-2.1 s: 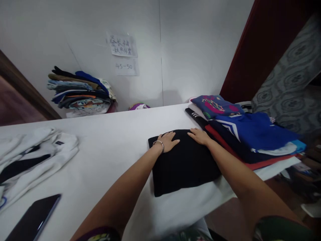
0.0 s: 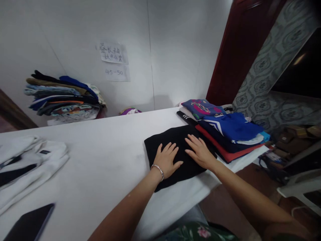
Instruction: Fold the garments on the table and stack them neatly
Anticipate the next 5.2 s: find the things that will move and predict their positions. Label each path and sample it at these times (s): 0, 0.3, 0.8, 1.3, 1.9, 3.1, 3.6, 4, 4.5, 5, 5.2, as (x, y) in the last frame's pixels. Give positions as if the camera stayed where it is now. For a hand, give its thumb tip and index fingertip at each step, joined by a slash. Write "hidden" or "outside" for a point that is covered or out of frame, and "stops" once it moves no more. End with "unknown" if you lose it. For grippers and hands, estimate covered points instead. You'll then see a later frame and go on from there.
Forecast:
folded black garment: (178, 153) (178, 153) (178, 155) (172, 155) (138, 161) (143, 159) (141, 160) (141, 160) (145, 161) (151, 159) (151, 161)
right hand: (188, 151)/(185, 140) (179, 158)/(177, 146) (203, 150)/(202, 143) (195, 146)/(197, 139) (168, 154)/(168, 146) (179, 161)/(163, 158) (177, 165)/(165, 160) (174, 168)/(164, 159) (150, 131)/(152, 128) (152, 131)/(157, 134) (155, 134)/(160, 137)

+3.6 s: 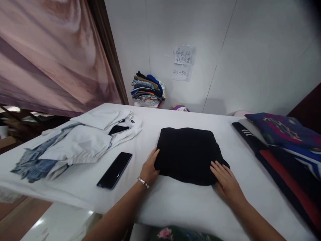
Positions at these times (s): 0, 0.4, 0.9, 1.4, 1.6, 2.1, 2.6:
left hand: (156, 167)/(160, 148) (158, 170)/(160, 149) (165, 132)/(164, 130) (171, 130)/(168, 133) (171, 132)/(167, 135) (182, 139)/(179, 130) (187, 150)/(184, 139)
right hand: (220, 180)/(210, 167) (217, 180)/(210, 165) (199, 131)/(200, 129) (201, 132)/(204, 136) (202, 136)/(205, 140) (202, 135)/(205, 138) (179, 134)/(178, 128)

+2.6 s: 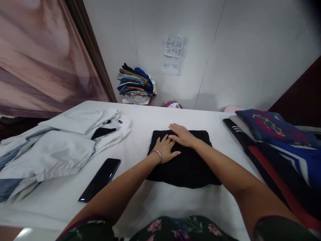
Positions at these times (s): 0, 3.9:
folded black garment: (183, 159) outside
left hand: (180, 152)/(177, 140) (238, 176)/(235, 173)
right hand: (172, 135)/(170, 128) outside

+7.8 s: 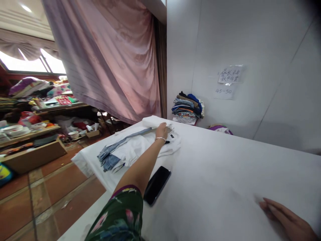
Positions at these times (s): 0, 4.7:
white jacket with denim hem: (138, 142) (252, 187)
left hand: (166, 126)/(169, 125) (202, 173)/(197, 165)
right hand: (270, 204)/(264, 202) outside

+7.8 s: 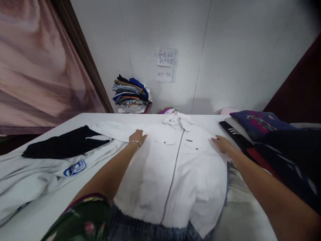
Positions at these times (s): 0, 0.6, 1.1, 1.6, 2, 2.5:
white jacket with denim hem: (173, 174) (173, 159) (171, 153) (172, 155) (173, 156) (175, 167)
left hand: (146, 134)/(143, 133) (151, 121)/(148, 120) (146, 149)/(145, 143) (133, 163)/(127, 159) (134, 167)/(131, 161) (128, 182)/(125, 172)
right hand: (212, 138)/(215, 136) (203, 119)/(204, 121) (202, 147)/(201, 143) (213, 195)/(211, 180) (201, 204)/(195, 188) (256, 231)/(233, 215)

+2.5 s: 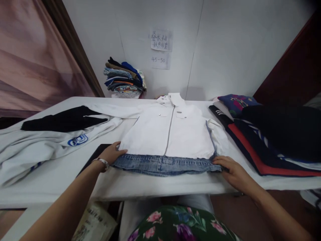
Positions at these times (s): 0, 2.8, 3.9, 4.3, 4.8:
white jacket with denim hem: (168, 137) (166, 138) (158, 135) (152, 137) (153, 134)
left hand: (128, 150)/(124, 144) (148, 131)/(156, 136) unknown
right hand: (224, 172)/(210, 166) (194, 139)/(189, 133) (167, 164)/(158, 151) (173, 141)/(169, 134) (170, 145)/(169, 139)

